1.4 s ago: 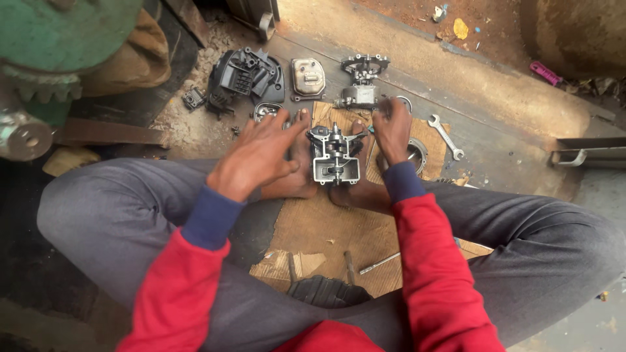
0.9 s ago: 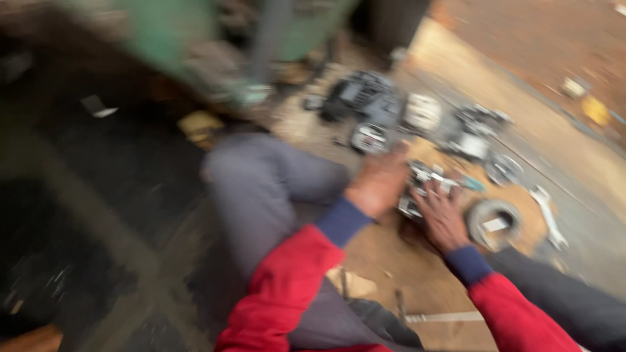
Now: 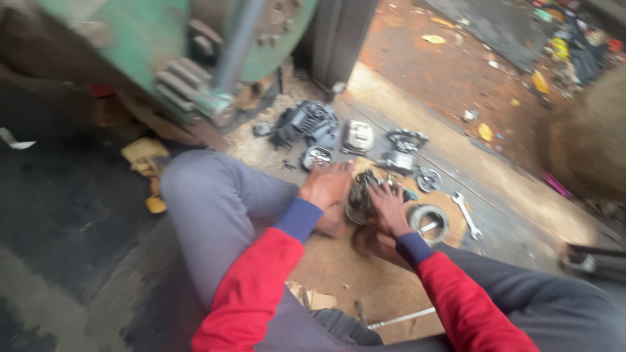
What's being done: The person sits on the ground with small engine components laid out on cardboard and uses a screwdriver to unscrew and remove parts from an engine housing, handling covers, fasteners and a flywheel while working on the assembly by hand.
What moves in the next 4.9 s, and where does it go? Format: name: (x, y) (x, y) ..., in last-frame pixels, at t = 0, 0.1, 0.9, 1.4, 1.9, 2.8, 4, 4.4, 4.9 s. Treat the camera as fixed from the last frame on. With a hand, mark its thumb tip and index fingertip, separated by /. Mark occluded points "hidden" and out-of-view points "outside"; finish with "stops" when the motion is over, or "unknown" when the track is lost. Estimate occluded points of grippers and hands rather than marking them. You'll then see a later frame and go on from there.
small metal engine block with cooling fins: (368, 197) (371, 193) (380, 183) (376, 190) (386, 189) (378, 188) (382, 191) stops
left hand: (346, 186)/(352, 160) (346, 184)/(350, 164) (362, 192)/(346, 161) (371, 200)/(371, 162) (372, 191)/(387, 173) (367, 198)/(373, 174) (369, 206)/(379, 193) (369, 214)/(372, 202) (366, 223)/(369, 214)
right hand: (368, 221)/(366, 183) (376, 213)/(376, 171) (389, 202)/(403, 176) (370, 218)/(393, 178) (365, 215)/(408, 184) (358, 213)/(396, 183) (382, 217)/(385, 203) (390, 209)/(388, 194) (390, 218)/(384, 205)

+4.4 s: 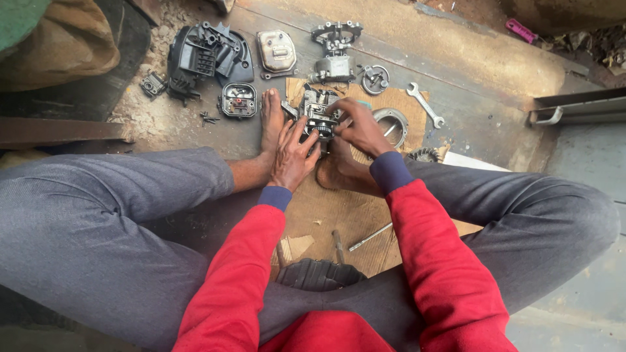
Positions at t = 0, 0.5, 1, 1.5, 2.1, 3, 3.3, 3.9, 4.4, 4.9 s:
small metal engine block with cooling fins: (318, 117) (319, 121) (316, 129) stops
left hand: (317, 145)/(316, 131) (317, 155)/(317, 145) (315, 135)/(309, 132) (321, 139)/(318, 119) (286, 106)/(283, 91) (274, 98)/(279, 101) (274, 96)/(280, 99) (285, 92)/(311, 100) (258, 120)/(237, 89) (319, 138)/(307, 115)
right hand: (337, 131)/(331, 115) (341, 141)/(330, 128) (339, 151)/(326, 140) (335, 157)/(320, 149) (353, 109)/(349, 107) (385, 81)/(384, 69) (507, 119)/(515, 110) (492, 132)/(497, 124) (416, 183)/(423, 179) (340, 118)/(334, 105)

